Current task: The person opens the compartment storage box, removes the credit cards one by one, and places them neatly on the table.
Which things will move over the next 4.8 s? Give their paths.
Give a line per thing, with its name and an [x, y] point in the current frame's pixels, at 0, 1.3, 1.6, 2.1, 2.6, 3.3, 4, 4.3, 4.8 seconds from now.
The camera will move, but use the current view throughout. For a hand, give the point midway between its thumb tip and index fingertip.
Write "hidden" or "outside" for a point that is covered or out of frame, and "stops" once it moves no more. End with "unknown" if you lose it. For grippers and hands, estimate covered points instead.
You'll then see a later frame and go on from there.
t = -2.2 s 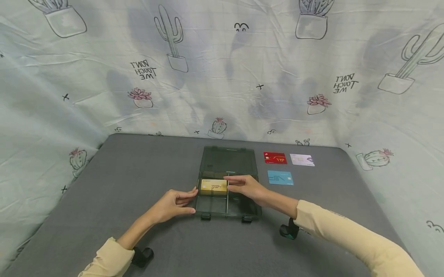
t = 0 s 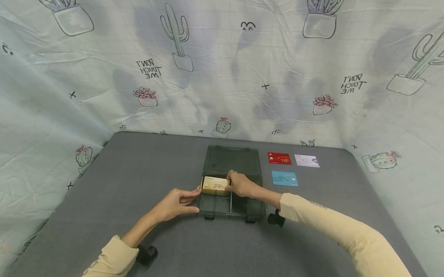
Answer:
yellow credit card: [216, 185] [219, 178] [225, 181] [229, 183] [234, 182] [240, 186] [249, 188] [255, 189] [268, 191]
right hand: [223, 186] [228, 173] [231, 175] [233, 185] [237, 183] [244, 187] [253, 190] [260, 191] [272, 193]

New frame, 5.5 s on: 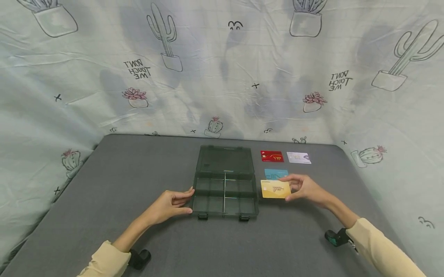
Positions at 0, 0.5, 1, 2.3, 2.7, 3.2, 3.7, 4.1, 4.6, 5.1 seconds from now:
yellow credit card: [275, 189] [287, 191] [298, 190] [315, 184] [314, 180] [311, 178] [308, 177] stops
right hand: [281, 191] [293, 194] [303, 193] [323, 188] [321, 183] [317, 181] [314, 179] stops

